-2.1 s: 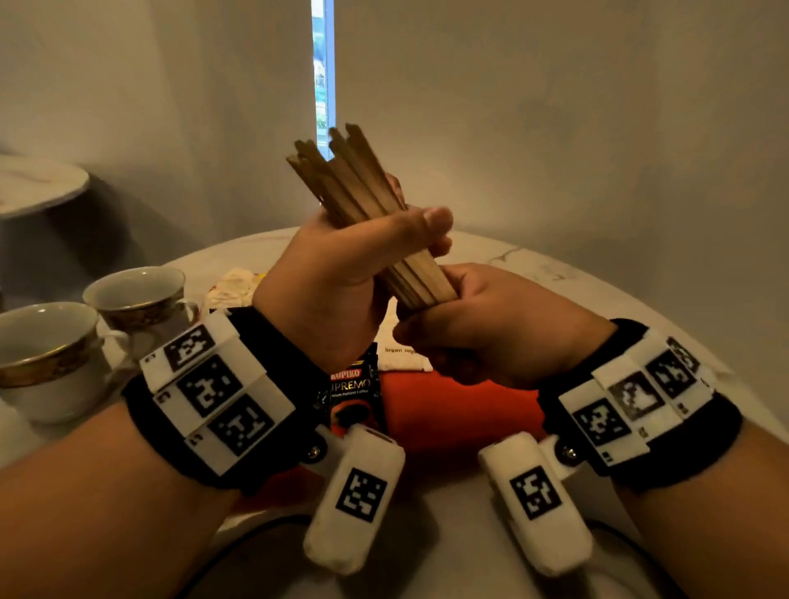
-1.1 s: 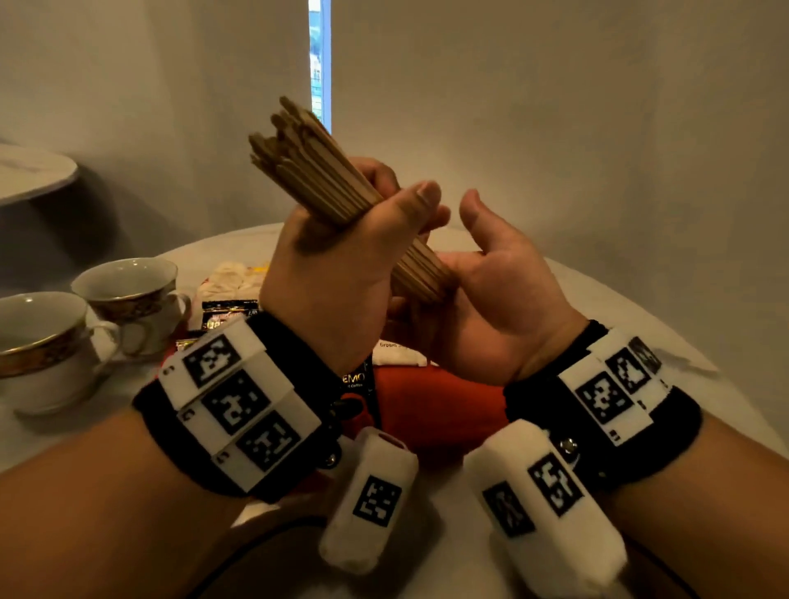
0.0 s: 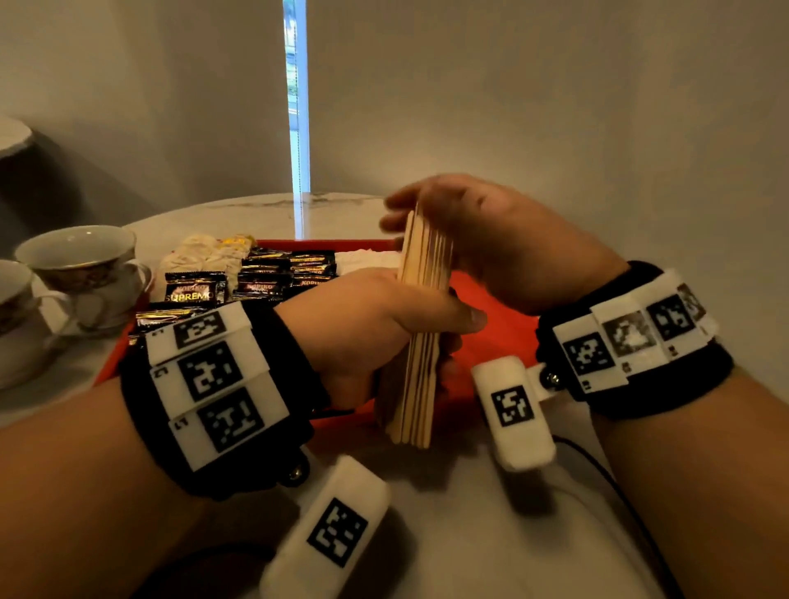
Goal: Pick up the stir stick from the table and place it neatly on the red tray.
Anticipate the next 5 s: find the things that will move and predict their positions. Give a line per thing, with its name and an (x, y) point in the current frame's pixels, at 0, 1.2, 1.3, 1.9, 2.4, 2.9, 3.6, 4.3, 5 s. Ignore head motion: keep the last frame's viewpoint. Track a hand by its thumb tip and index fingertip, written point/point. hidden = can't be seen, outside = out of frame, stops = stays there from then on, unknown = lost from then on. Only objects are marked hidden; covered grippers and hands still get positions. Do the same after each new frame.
bundle of wooden stir sticks: (419, 324) (396, 365) (404, 316) (369, 195) (382, 196) (385, 198) (400, 331) (378, 336) (396, 304)
left hand: (480, 326)/(464, 328) (459, 349)/(445, 351) (469, 318)/(447, 312) (441, 194)/(404, 189) (451, 204)/(410, 196) (443, 220)/(411, 213) (452, 349)/(431, 342) (456, 360)/(420, 358) (444, 269)/(445, 285)
right hand: (390, 199)/(386, 210) (367, 223)/(347, 231) (458, 120)/(375, 183) (432, 173)/(337, 216) (411, 193)/(369, 219) (416, 202)/(349, 220) (496, 164)/(365, 137) (369, 247)/(361, 238) (393, 217)/(426, 244)

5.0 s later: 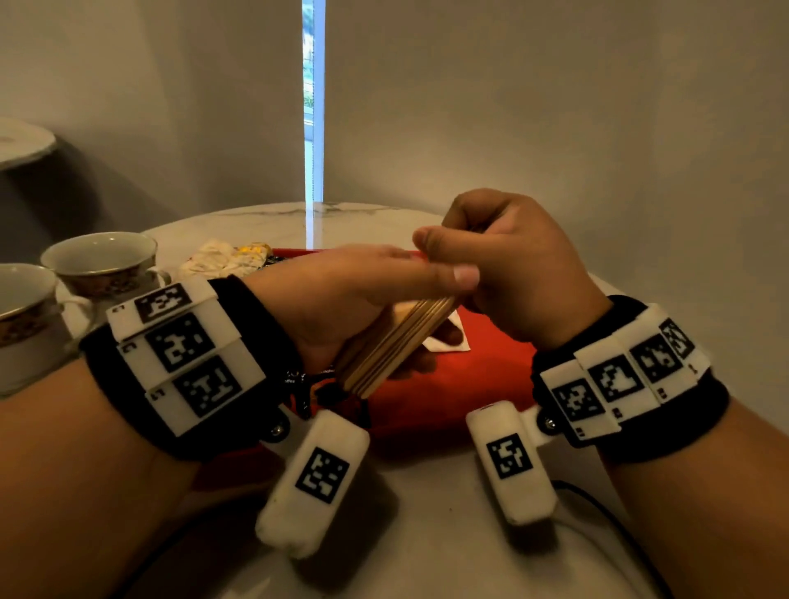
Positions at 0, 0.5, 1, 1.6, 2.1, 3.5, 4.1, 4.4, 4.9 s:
bundle of wooden stir sticks: (417, 319) (426, 241) (421, 246) (432, 247) (434, 292) (416, 219) (439, 251) (440, 240) (465, 177)
left hand: (469, 285)/(466, 300) (270, 54)/(349, 67) (320, 106)/(345, 106) (353, 132)/(413, 152) (484, 349)/(458, 303) (453, 268)/(442, 275) (463, 282)/(461, 263) (454, 262)/(456, 246) (400, 184)/(414, 219)
right hand: (415, 231)/(448, 259) (463, 198)/(476, 219) (453, 164)/(449, 210) (456, 182)/(474, 216) (434, 219)/(467, 239) (449, 192)/(376, 217) unknown

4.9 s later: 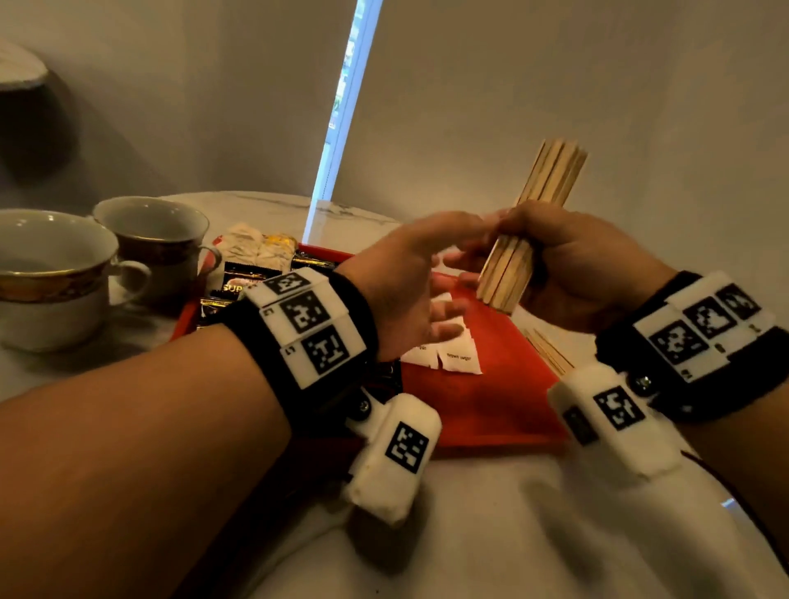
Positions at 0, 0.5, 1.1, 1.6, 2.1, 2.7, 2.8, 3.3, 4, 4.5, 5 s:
bundle of wooden stir sticks: (533, 225) (495, 305) (468, 304) (470, 311) (471, 314) (474, 315) (475, 316) (476, 315) (474, 313) (487, 310) (487, 310)
bundle of wooden stir sticks: (557, 361) (557, 361) (557, 361) (557, 361) (557, 361) (557, 361) (557, 361) (557, 361) (557, 361) (557, 361) (569, 372)
left hand: (494, 223)/(488, 254) (396, 188)/(412, 229) (391, 193)/(411, 234) (397, 197)/(417, 238) (402, 200)/(418, 240) (401, 202)/(416, 242) (402, 202)/(416, 241) (403, 210)/(415, 248) stops
right hand: (495, 219)/(478, 232) (471, 320)/(498, 316) (454, 311)/(479, 309) (463, 309)/(480, 308) (471, 306)/(472, 304) (483, 313)/(464, 297) (495, 356)/(469, 302) (489, 347)/(476, 294) (486, 346)/(474, 289) (516, 334)/(508, 296) (551, 376)/(572, 374)

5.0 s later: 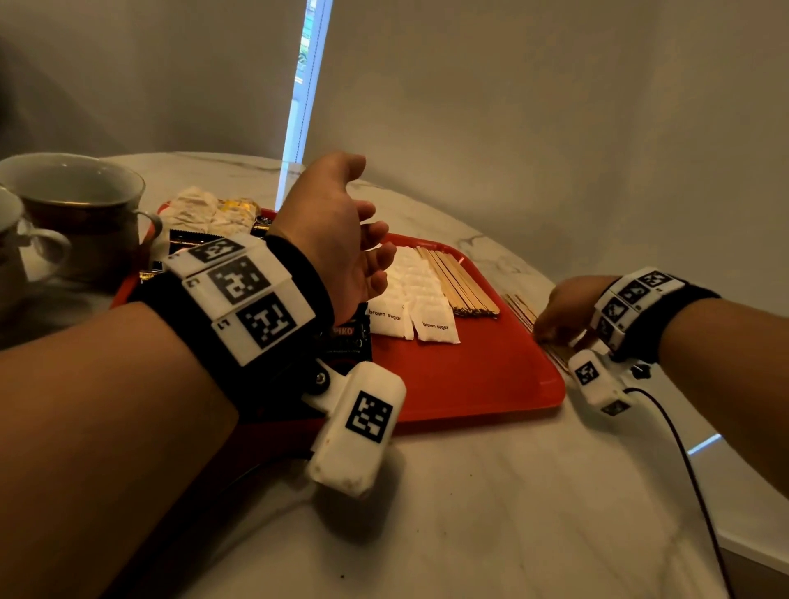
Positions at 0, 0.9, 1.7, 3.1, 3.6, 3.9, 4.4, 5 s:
bundle of wooden stir sticks: (546, 340) (573, 346) (609, 312) (616, 232) (582, 252) (471, 167) (615, 226) hidden
left hand: (366, 165)/(382, 211) (377, 168)/(394, 214) (383, 171)/(399, 213) (455, 204)/(455, 210) (473, 180)/(451, 227) (410, 103)/(414, 150) (447, 155)/(455, 193) (505, 275)/(481, 286)
right hand: (530, 342)/(552, 339) (547, 340)/(553, 334) (558, 285)/(560, 290) (411, 290)/(434, 301) (432, 311)/(418, 312) (489, 206)/(406, 251) (532, 188)/(387, 202) (531, 183)/(458, 197)

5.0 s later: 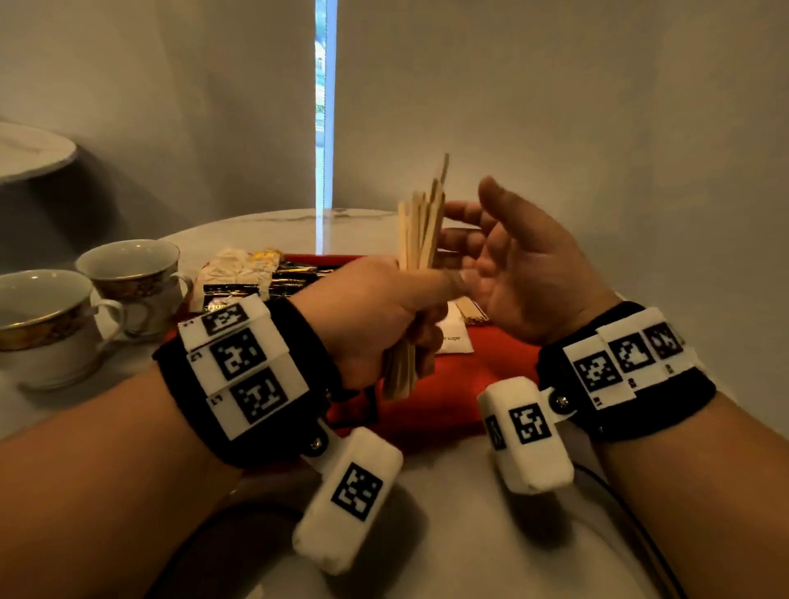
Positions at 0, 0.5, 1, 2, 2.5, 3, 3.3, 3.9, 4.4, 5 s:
bundle of wooden stir sticks: (413, 290) (443, 324) (437, 348) (437, 346) (434, 364) (381, 235) (338, 203) (358, 228) (431, 323) (435, 314)
left hand: (473, 278)/(448, 291) (483, 310)/(485, 316) (483, 322)/(477, 325) (491, 311)/(477, 326) (495, 325)/(488, 321) (394, 171)/(404, 212) (343, 141)/(357, 170) (381, 179)/(386, 203) (484, 307)/(477, 313) (469, 305)/(474, 307)
right hand: (482, 188)/(434, 213) (423, 272)/(423, 258) (450, 228)/(417, 244) (449, 220)/(416, 254) (435, 234)/(439, 296) (473, 195)/(405, 262) (444, 221)/(378, 297) (459, 198)/(371, 251) (429, 244)/(397, 267) (411, 240)/(397, 278)

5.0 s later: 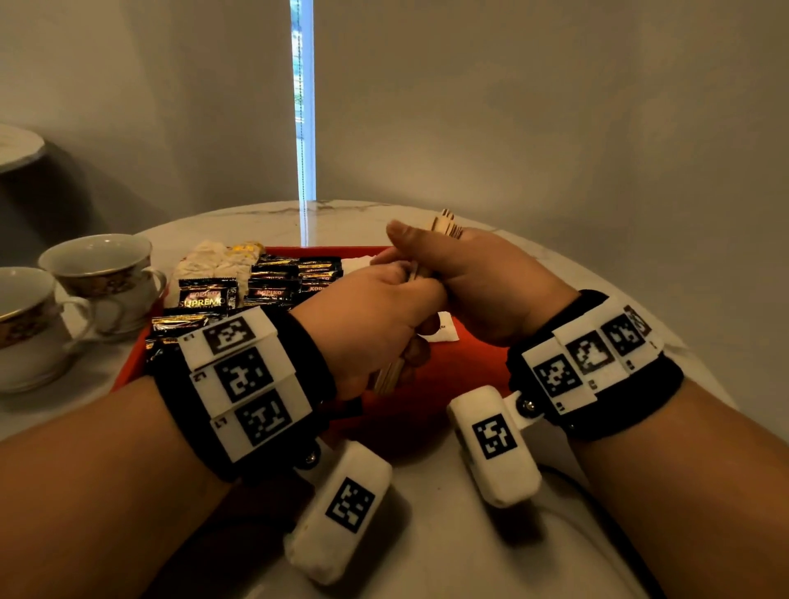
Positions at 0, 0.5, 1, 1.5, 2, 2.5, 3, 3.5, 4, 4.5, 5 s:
bundle of wooden stir sticks: (415, 303) (416, 327) (421, 321) (431, 304) (431, 271) (431, 247) (408, 244) (416, 288) (417, 284) (423, 288) (414, 240)
left hand: (450, 292)/(455, 294) (478, 297)/(455, 323) (482, 293)/(451, 316) (443, 222)/(463, 284) (371, 191)/(416, 248) (343, 177)/(395, 227) (319, 159)/(381, 193) (469, 311)/(457, 302) (457, 300)/(438, 302) (470, 302)/(451, 313) (308, 126)/(383, 163)
right hand: (388, 227)/(376, 267) (450, 169)/(389, 235) (462, 185)/(401, 215) (453, 173)/(454, 225) (487, 156)/(476, 196) (496, 163)/(484, 189) (465, 164)/(453, 197) (431, 186)/(432, 224) (477, 152)/(398, 187) (428, 202)/(441, 249) (452, 169)/(448, 204)

